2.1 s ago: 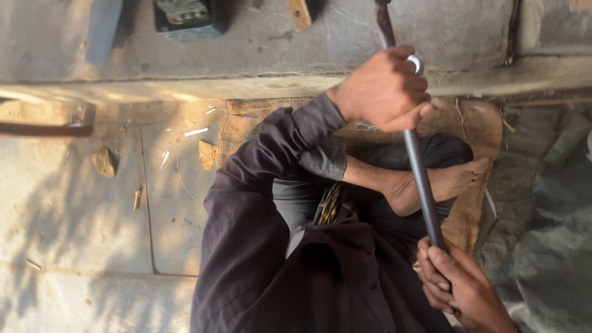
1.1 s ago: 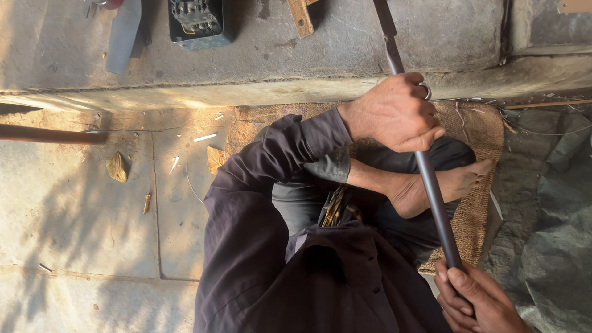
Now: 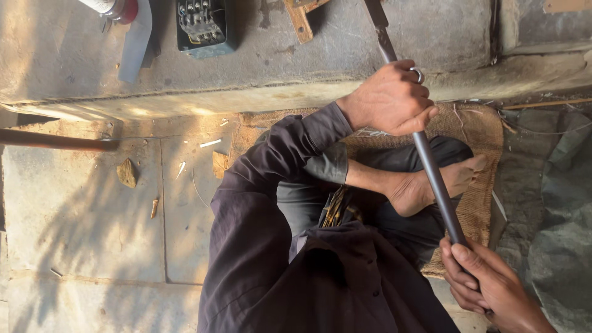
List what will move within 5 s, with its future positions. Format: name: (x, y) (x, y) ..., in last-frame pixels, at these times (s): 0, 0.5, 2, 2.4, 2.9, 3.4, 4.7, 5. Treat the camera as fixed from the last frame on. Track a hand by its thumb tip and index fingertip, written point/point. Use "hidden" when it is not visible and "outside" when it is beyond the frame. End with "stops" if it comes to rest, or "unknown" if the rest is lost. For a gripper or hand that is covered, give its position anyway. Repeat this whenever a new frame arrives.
left hand: (431, 109)/(407, 107) (414, 82)/(396, 81) (392, 30)/(373, 40) (438, 125)/(411, 127) (444, 151)/(422, 145) (421, 101)/(399, 99) (429, 107)/(410, 104) (423, 99)/(402, 96)
right hand: (455, 235)/(439, 248) (443, 214)/(425, 226) (415, 167)/(399, 180) (469, 268)/(451, 274) (478, 293)/(468, 301) (449, 230)/(432, 244) (458, 245)/(441, 257) (450, 238)/(436, 253)

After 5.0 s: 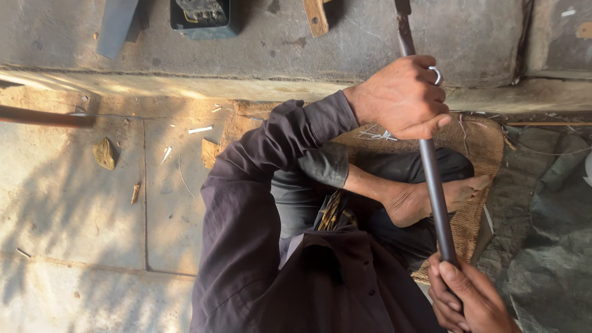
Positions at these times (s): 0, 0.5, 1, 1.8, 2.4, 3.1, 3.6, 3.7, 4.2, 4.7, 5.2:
left hand: (444, 118)/(419, 110) (449, 102)/(427, 97) (451, 103)/(429, 96) (438, 33)/(420, 34) (438, 23)/(418, 28) (436, 76)/(413, 78) (442, 58)/(417, 58) (455, 71)/(424, 69) (472, 126)/(448, 118) (459, 70)/(434, 69) (472, 79)/(439, 80)
right hand: (448, 258)/(431, 270) (463, 249)/(448, 237) (455, 249)/(460, 236) (421, 196)/(437, 170) (427, 229)/(423, 216) (435, 254)/(451, 225) (444, 216)/(465, 183) (457, 234)/(479, 203) (475, 266)/(495, 241) (471, 218)/(491, 187) (479, 231)/(497, 200)

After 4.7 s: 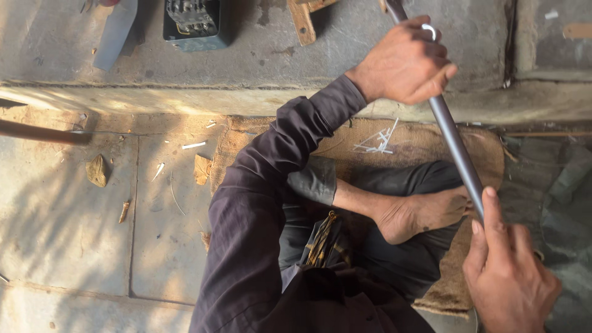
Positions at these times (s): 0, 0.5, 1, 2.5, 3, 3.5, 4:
left hand: (445, 71)/(421, 73) (460, 80)/(427, 84) (465, 127)/(437, 123) (419, 46)/(394, 50) (449, 50)/(411, 60) (459, 107)/(418, 110) (431, 95)/(405, 91)
right hand: (474, 227)/(491, 191) (484, 243)/(500, 207) (482, 276)/(499, 249) (431, 191)/(441, 162) (476, 201)/(490, 171) (477, 271)/(490, 240) (441, 265)/(450, 231)

